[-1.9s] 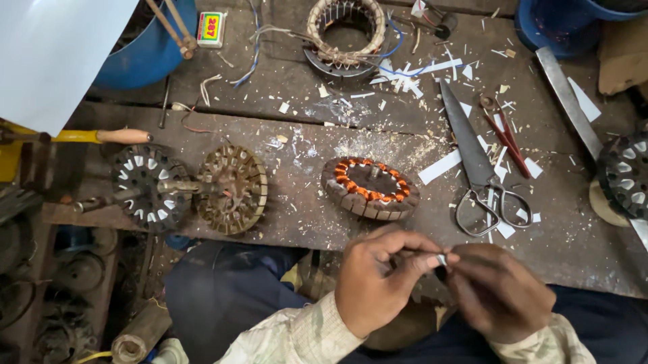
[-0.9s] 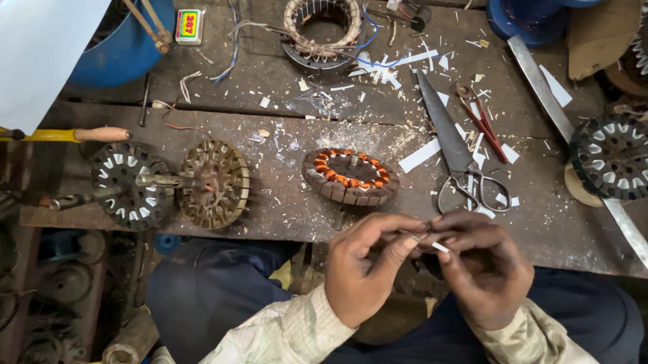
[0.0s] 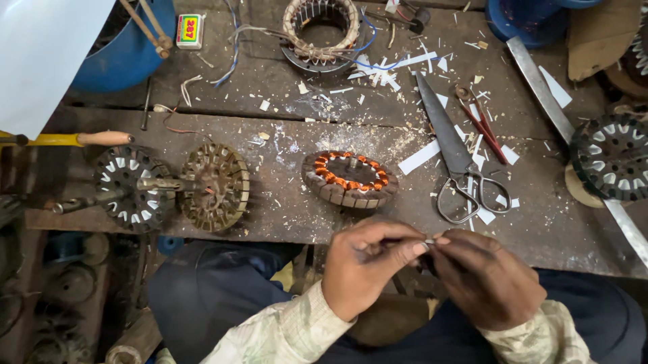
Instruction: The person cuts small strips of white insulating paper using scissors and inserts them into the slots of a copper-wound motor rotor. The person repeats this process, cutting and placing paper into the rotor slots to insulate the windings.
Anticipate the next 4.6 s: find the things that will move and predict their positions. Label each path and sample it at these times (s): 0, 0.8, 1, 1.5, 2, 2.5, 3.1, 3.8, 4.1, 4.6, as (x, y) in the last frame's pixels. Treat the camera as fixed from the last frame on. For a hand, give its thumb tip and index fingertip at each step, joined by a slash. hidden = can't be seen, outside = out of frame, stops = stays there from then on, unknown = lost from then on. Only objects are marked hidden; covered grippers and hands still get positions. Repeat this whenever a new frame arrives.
copper-wound motor rotor: (350, 178) (350, 178) (350, 178) (350, 178) (357, 185) (359, 179) (359, 180) (365, 178) stops
small folded white paper piece: (428, 242) (419, 248) (420, 258) (435, 257) (424, 229) (416, 249) (425, 246) (417, 247) (418, 252) (418, 256)
left hand: (418, 249)/(421, 238) (409, 248)/(404, 243) (407, 253)/(409, 247) (402, 254)/(396, 233) (356, 207)/(366, 179) (363, 209)/(365, 189) (361, 206)/(363, 190) (362, 208)/(367, 186) (363, 199)/(370, 182) (365, 198)/(371, 181)
right hand: (433, 260)/(447, 241) (431, 258)/(435, 242) (430, 261)/(435, 248) (447, 257)/(451, 246) (430, 233)/(429, 221) (425, 253)/(426, 237) (428, 250)/(433, 236) (424, 251)/(428, 237) (425, 258)/(427, 241) (424, 260)/(427, 244)

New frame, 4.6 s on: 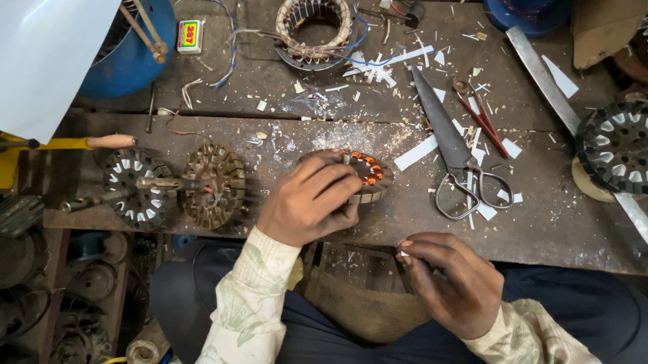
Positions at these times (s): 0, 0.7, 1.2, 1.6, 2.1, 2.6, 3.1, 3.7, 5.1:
copper-wound motor rotor: (354, 176) (353, 179) (358, 182) (362, 201) (373, 200) (374, 203) (374, 202) (372, 204) (373, 207)
small folded white paper piece: (404, 254) (402, 245) (396, 237) (401, 235) (402, 225) (399, 218) (402, 222) (389, 217) (390, 221)
left hand: (353, 197)/(356, 180) (357, 211)/(362, 168) (345, 215)/(357, 177) (357, 202)/(359, 181) (365, 207)/(365, 184) (371, 222)/(370, 196) (384, 222)/(381, 188) (371, 228)/(380, 184) (372, 232)/(381, 187)
right hand: (411, 258)/(412, 241) (408, 249)/(412, 235) (407, 243)/(404, 230) (408, 238)/(410, 226) (406, 231)/(410, 215) (406, 226)/(409, 210) (409, 227)/(417, 210) (397, 224)/(401, 207) (392, 237)/(399, 220)

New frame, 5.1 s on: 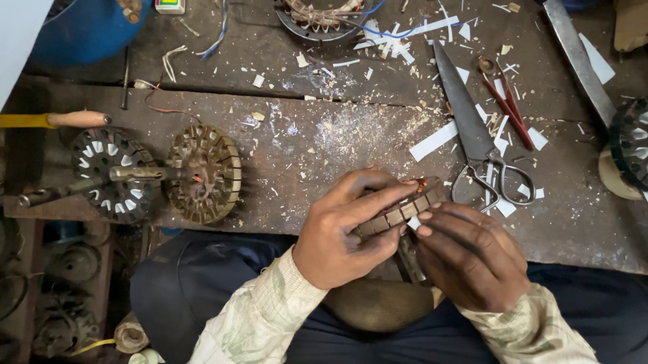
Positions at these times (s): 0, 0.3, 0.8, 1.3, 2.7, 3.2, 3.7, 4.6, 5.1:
copper-wound motor rotor: (398, 210) (398, 209) (400, 207) (403, 212) (399, 211) (395, 195) (384, 182) (420, 199) (419, 202)
left hand: (393, 235)/(408, 186) (395, 234)/(411, 184) (398, 233)/(414, 183) (401, 239)/(420, 184) (406, 226)/(408, 197) (407, 220)/(401, 172) (352, 195)/(377, 136) (411, 221)/(411, 178) (419, 224)/(418, 187)
right hand: (414, 239)/(427, 223) (416, 239)/(425, 225) (419, 240)/(428, 217) (424, 243)/(423, 215) (421, 219)/(429, 187) (424, 213)/(445, 171) (441, 210)/(451, 191) (442, 217)/(447, 186) (440, 221)/(446, 190)

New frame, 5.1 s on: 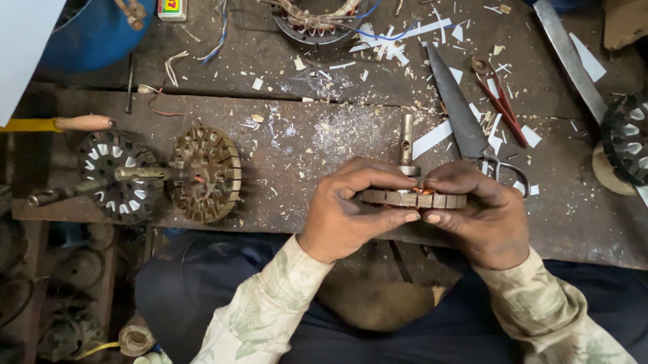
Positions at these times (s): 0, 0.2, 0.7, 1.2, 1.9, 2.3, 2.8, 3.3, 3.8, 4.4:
copper-wound motor rotor: (410, 199) (411, 196) (412, 179) (407, 175) (408, 170) (413, 162) (407, 158) (403, 164) (385, 172) (385, 172)
large metal scissors: (469, 133) (469, 133) (469, 133) (469, 133) (469, 133) (469, 133) (469, 133) (469, 133) (483, 139) outside
white insulating paper strip: (432, 138) (432, 138) (432, 138) (432, 138) (432, 138) (432, 138) (432, 138) (432, 138) (432, 138) (478, 122)
left hand: (410, 219)/(408, 184) (412, 217)/(409, 184) (411, 201)/(422, 158) (413, 194)/(418, 154) (405, 176)/(406, 157) (398, 166)/(395, 149) (392, 165)/(394, 146) (385, 165)/(384, 147) (378, 171)/(363, 137) (477, 172)/(481, 151)
right hand: (432, 217)/(436, 188) (430, 218)/(438, 190) (430, 194)/(460, 155) (441, 192)/(444, 180) (432, 169)/(435, 155) (431, 168)/(431, 150) (425, 168)/(424, 148) (461, 178)/(462, 154) (497, 188)/(515, 143) outside

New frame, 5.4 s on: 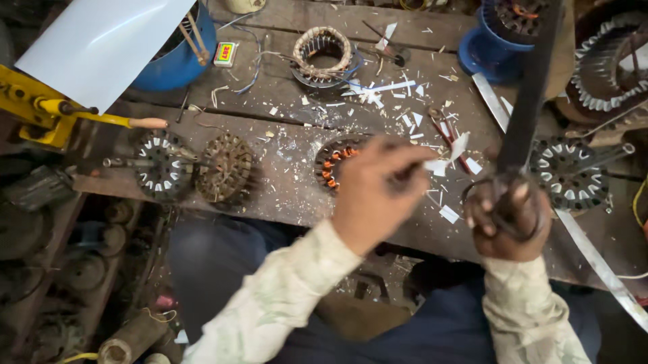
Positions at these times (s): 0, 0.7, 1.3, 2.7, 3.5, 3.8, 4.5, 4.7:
large metal scissors: (518, 147) (395, 220) (420, 223) (469, 187) (432, 150) stops
white insulating paper strip: (452, 154) (425, 152) (447, 172) (452, 137) stops
small cut white paper piece: hidden hidden hidden (420, 178) (395, 210) (407, 215) (393, 219) (395, 219)
left hand: (421, 174)/(429, 154) (362, 167)/(362, 154) (400, 178)/(398, 165) (415, 185)/(416, 163) (384, 203)/(387, 190) (392, 214)/(394, 208) (383, 214)/(383, 213) (389, 214)/(391, 211)
right hand: (526, 184)/(495, 168) (375, 281)/(383, 230) (394, 287)/(401, 237) (454, 227)/(493, 206) (408, 223)/(412, 210) (409, 228)/(420, 213) (404, 229)/(408, 217) (397, 231)/(408, 218)

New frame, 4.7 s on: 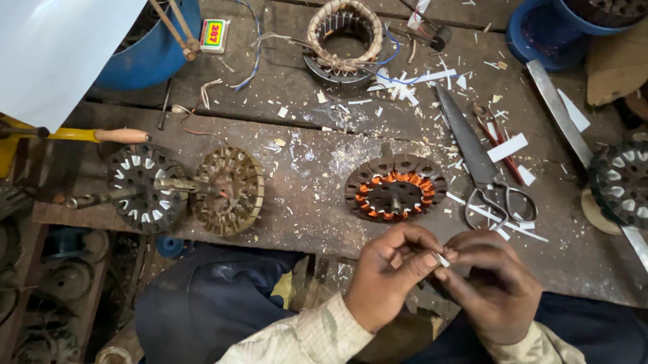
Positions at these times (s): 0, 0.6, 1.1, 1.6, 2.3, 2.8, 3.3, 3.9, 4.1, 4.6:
copper-wound motor rotor: (395, 188) (395, 188) (395, 188) (395, 188) (427, 230) (434, 239) (431, 240) (438, 241) stops
small cut white paper piece: (442, 260) (448, 259) (440, 263) (455, 255) (452, 251) (446, 251) (442, 254) (448, 251) stops
left hand: (436, 257)/(437, 250) (440, 262)/(441, 248) (430, 258)/(428, 255) (415, 225)/(406, 209) (409, 244)/(422, 213) (419, 251)/(431, 225) (420, 253)/(430, 225) (423, 254)/(437, 227) (424, 257)/(440, 228) (428, 266)/(439, 257)
right hand: (443, 272)/(457, 258) (453, 267)/(463, 254) (448, 269)/(454, 256) (463, 261)/(470, 251) (454, 262)/(467, 256) (446, 262)/(457, 254) (451, 267)/(454, 253) (458, 262)/(463, 252) stops

